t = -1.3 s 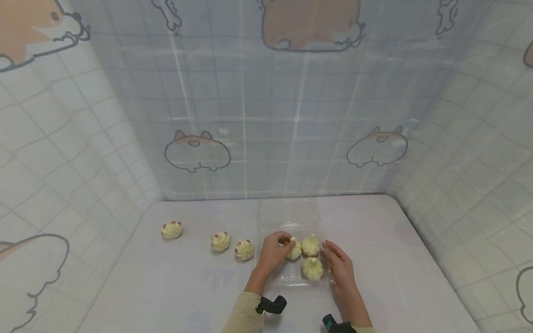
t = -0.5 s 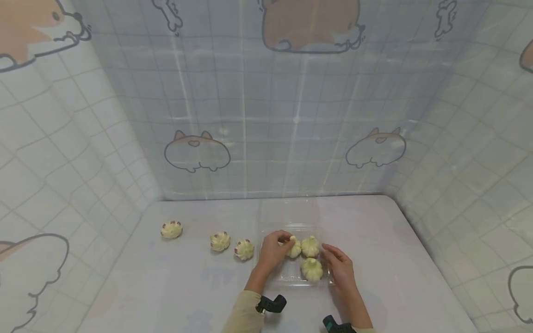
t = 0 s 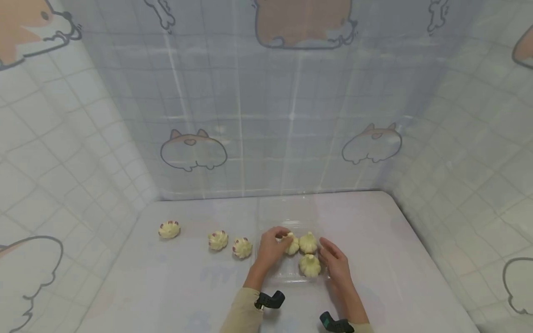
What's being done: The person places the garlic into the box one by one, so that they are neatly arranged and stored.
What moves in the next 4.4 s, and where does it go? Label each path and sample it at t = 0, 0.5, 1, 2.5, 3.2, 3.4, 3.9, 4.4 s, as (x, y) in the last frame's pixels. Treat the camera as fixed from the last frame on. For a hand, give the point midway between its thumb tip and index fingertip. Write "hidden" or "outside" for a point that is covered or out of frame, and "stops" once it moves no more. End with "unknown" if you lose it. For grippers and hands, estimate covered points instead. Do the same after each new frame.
left hand: (284, 237) (272, 230) (236, 237) (228, 253) (231, 252) (231, 252) (228, 248) (239, 249)

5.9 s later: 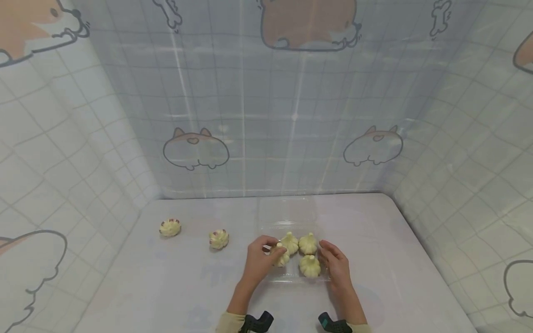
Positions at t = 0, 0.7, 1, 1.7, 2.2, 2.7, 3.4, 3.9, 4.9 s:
garlic bulb: (281, 255) (288, 260) (289, 261) (291, 265) stops
left hand: (275, 249) (284, 253) (284, 254) (288, 259) stops

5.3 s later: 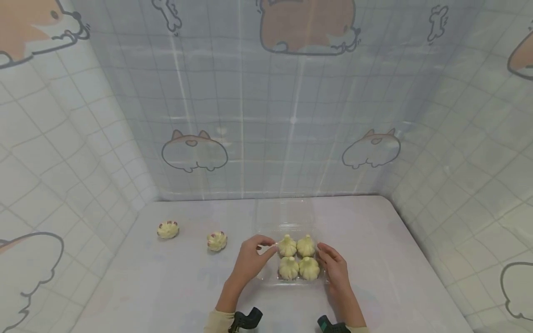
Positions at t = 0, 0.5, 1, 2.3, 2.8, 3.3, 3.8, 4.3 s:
garlic bulb: (217, 241) (217, 241) (217, 241) (222, 242) (222, 245) (223, 248) (226, 252) (229, 254)
left hand: (270, 248) (236, 240) (205, 234) (210, 239) (212, 243) (217, 246) (214, 247) (219, 250)

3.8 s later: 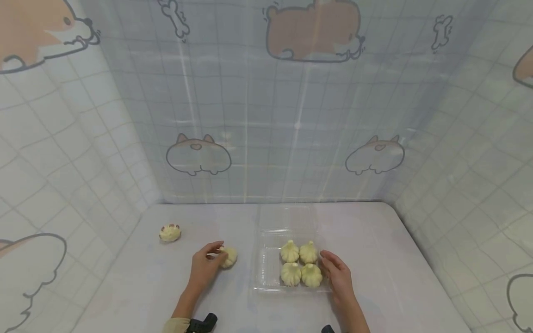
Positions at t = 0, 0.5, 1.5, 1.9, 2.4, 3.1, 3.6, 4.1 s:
garlic bulb: (228, 256) (231, 259) (243, 249) (252, 246) (262, 246) (269, 247) (271, 249) (271, 252)
left hand: (216, 251) (220, 254) (234, 244) (244, 241) (255, 240) (264, 242) (265, 244) (265, 246)

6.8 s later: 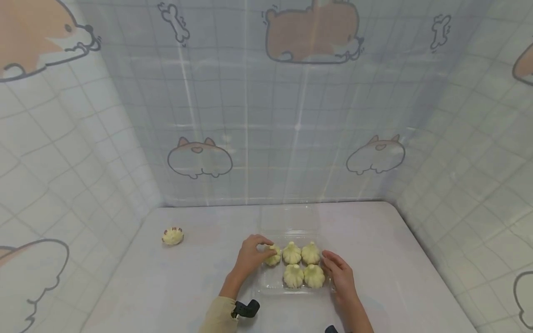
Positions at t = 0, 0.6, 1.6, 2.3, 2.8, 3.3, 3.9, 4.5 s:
left hand: (268, 250) (267, 249) (207, 229) (163, 225) (149, 226) (146, 230) (155, 235) (159, 235)

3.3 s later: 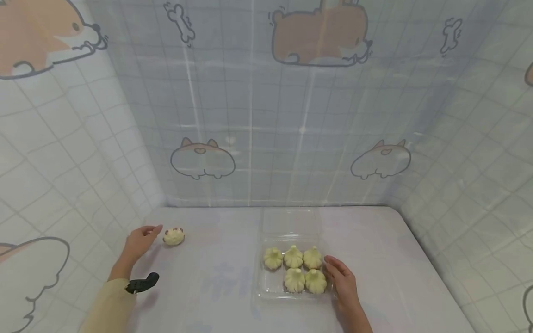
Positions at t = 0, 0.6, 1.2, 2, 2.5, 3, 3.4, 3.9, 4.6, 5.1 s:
garlic bulb: (173, 237) (176, 236) (176, 235) (177, 238) (177, 247) (184, 251) (196, 255) (211, 259) (227, 267) (242, 270)
left hand: (147, 230) (157, 235) (160, 235) (168, 236) (166, 241) (172, 244) (185, 247) (201, 252) (219, 261) (234, 265)

